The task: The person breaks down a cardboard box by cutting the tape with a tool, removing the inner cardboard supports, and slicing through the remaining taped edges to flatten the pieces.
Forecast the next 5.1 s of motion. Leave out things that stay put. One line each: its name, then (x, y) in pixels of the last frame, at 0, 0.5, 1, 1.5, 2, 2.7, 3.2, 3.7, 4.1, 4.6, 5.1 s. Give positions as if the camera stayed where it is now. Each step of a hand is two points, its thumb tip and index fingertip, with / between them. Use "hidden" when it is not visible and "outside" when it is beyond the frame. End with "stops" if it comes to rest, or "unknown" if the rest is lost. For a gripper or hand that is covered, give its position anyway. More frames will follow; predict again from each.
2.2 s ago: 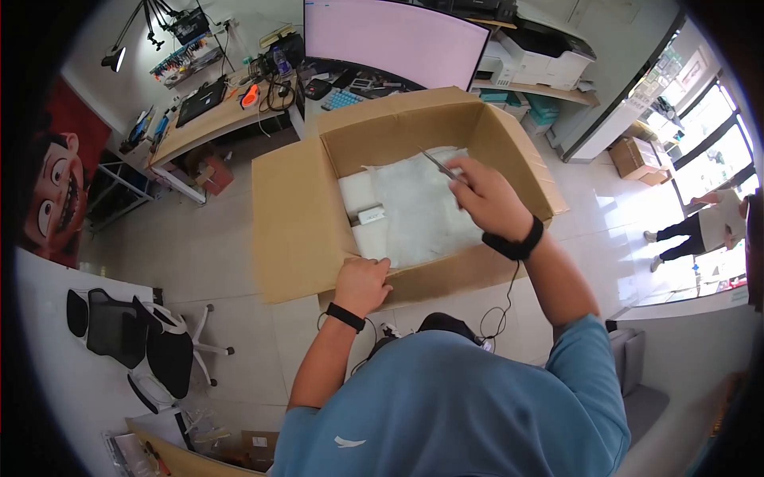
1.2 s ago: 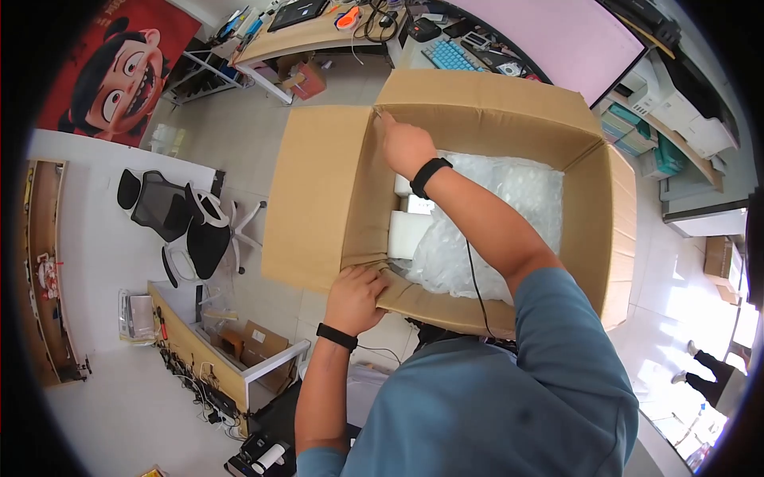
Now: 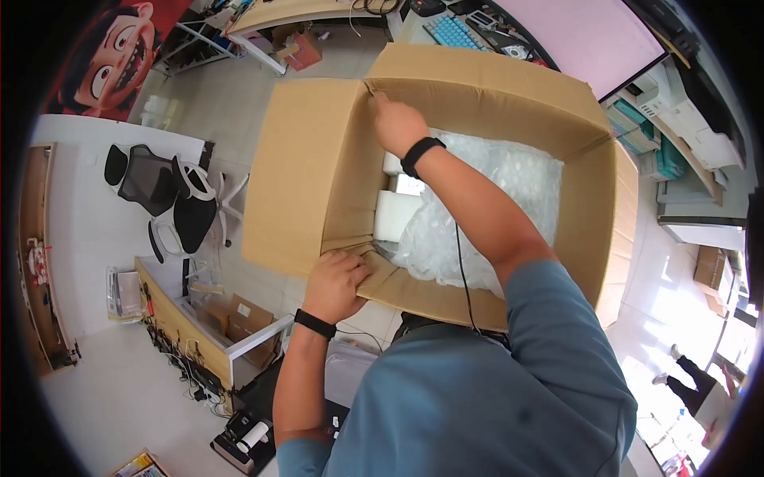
slim metal cutting tool: (372, 92) (394, 127) (376, 93) (375, 96) (374, 96) (372, 96) (377, 102) (385, 114) (376, 99) (387, 118) (390, 123)
left hand: (361, 290)/(369, 271) (368, 301)/(371, 270) (352, 239)/(341, 207) (348, 239)/(340, 208) stops
right hand: (384, 117)/(382, 104) (401, 148)/(398, 133) (386, 116)/(383, 100) (385, 118)/(382, 100) (385, 121)/(382, 102) (381, 120)/(380, 100) (385, 124)/(383, 105) (391, 133)/(389, 115) (384, 120)/(382, 103) (394, 137)/(392, 121) (396, 141)/(394, 124)

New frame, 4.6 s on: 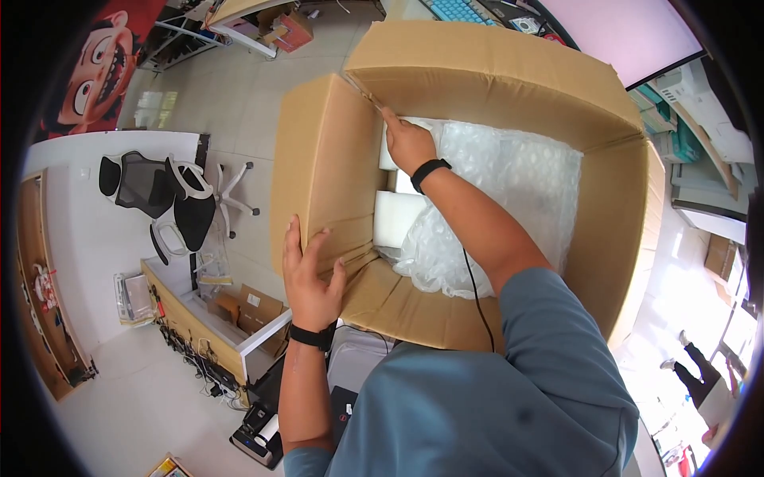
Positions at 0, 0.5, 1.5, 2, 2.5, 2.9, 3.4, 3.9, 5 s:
slim metal cutting tool: (380, 109) (384, 114) (386, 116) (384, 115) (380, 116) (389, 122) (385, 117) (381, 117) (386, 123)
right hand: (390, 130)/(386, 111) (392, 135)/(388, 115) (399, 136)/(394, 118) (397, 136)/(390, 114) (396, 141)/(386, 118) (405, 144)/(398, 121) (398, 140)/(391, 120) (395, 136)/(389, 118) (398, 135)/(391, 130)

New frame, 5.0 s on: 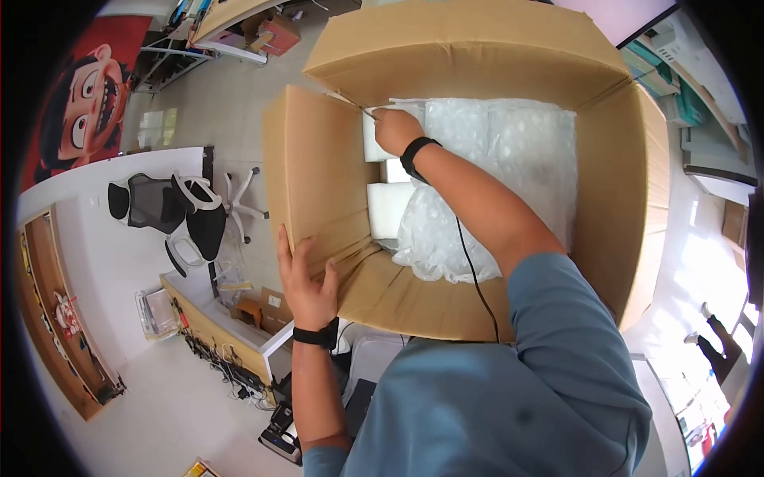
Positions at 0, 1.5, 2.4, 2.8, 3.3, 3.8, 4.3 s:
slim metal cutting tool: (369, 114) (375, 182) (375, 224) (378, 233) (379, 237) (376, 240) (373, 242)
left hand: (327, 264)/(313, 241) (327, 262)/(312, 240) (327, 259)/(313, 237) (347, 282)/(323, 244) (378, 328)/(379, 284) (377, 322)/(380, 286) (382, 318)/(378, 285)
right hand: (382, 125)/(376, 121) (379, 182)/(374, 177) (392, 233)/(381, 228) (389, 238)/(380, 232) (384, 231)/(385, 231) (390, 243)/(387, 243) (390, 255)/(397, 261)

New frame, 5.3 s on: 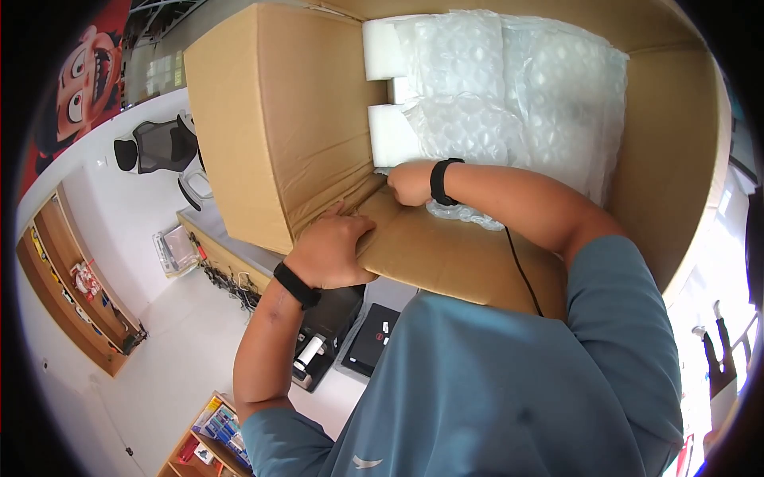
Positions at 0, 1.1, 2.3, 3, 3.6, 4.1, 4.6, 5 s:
large brown cardboard box: (477, 123) (479, 124) (408, 145) (418, 153) (436, 146) (445, 138) (456, 133) (457, 131)
slim metal cutting tool: (383, 174) hidden (317, 249) (329, 238) (344, 227) (347, 218) stops
left hand: (367, 272)/(374, 229) (366, 274)/(371, 233) (385, 277)/(369, 256) (384, 277)/(370, 263) (385, 276)/(370, 263) (390, 286)/(362, 265) (337, 270)/(335, 244) (339, 268)/(335, 248)
right hand: (405, 194)/(413, 199) (387, 154)/(392, 140) (333, 243)/(325, 239) (349, 233)/(345, 229) (370, 217)/(362, 215) (373, 210)/(363, 207) (371, 209)/(366, 206) (376, 205)/(371, 204)

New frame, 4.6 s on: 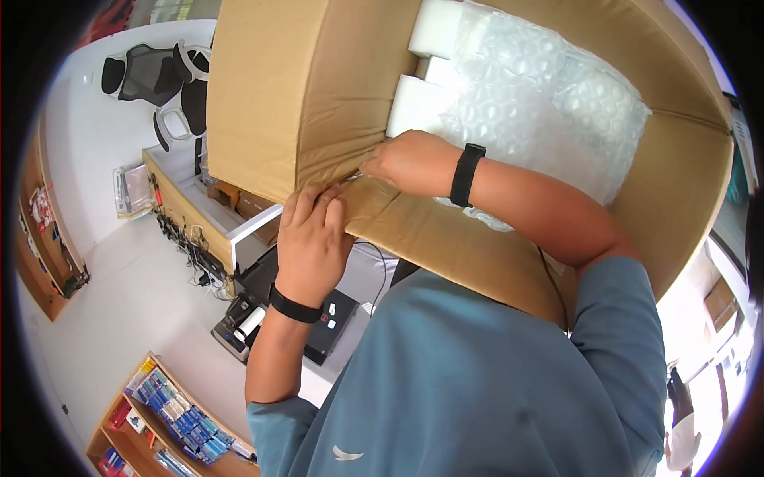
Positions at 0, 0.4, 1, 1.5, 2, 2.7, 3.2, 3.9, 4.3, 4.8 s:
slim metal cutting tool: (356, 176) (357, 175) (351, 182) (363, 173) (368, 169) (378, 165) (373, 169) (371, 169) (371, 169) (394, 163)
left hand: (336, 231)/(343, 201) (338, 230)/(341, 205) (335, 208)/(314, 178) (319, 210)/(318, 187) (317, 196)/(318, 195) (319, 194)/(320, 197) (321, 192)/(327, 200) (325, 190)/(324, 185) stops
right hand: (383, 174)/(376, 171) (390, 172)/(383, 170) (374, 182)/(364, 177) (394, 172)/(387, 171) (398, 167)/(390, 167) (401, 167)/(396, 164) (407, 173)/(398, 168) (389, 181)/(385, 177) (395, 179)/(394, 178) (419, 167)/(412, 165)

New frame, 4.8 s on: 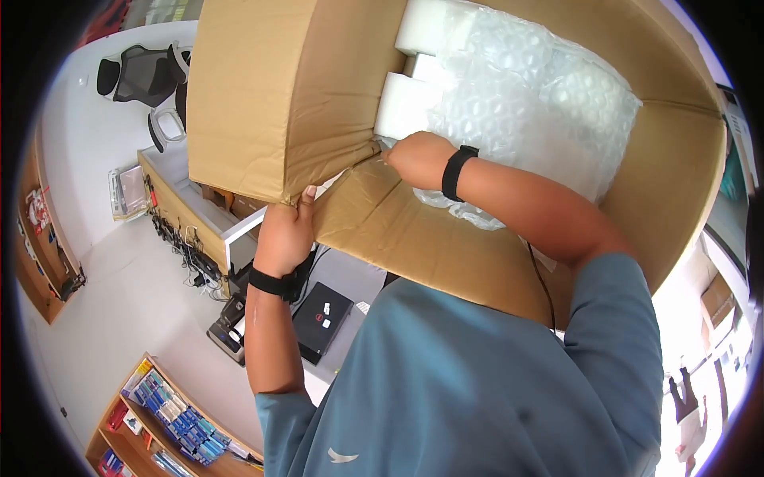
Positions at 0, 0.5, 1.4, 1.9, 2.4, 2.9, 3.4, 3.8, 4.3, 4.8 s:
slim metal cutting tool: (381, 160) (366, 164) (362, 163) (367, 159) (369, 159) (373, 158) hidden hidden hidden hidden
right hand: (406, 163)/(399, 161) (386, 170)/(389, 167) (381, 167)/(384, 167) (387, 164)/(386, 162) (397, 165)/(389, 162) (395, 167)/(395, 168) (386, 164)/(385, 164) (393, 168)/(394, 171) (385, 163)/(388, 166) (390, 161)/(391, 163)

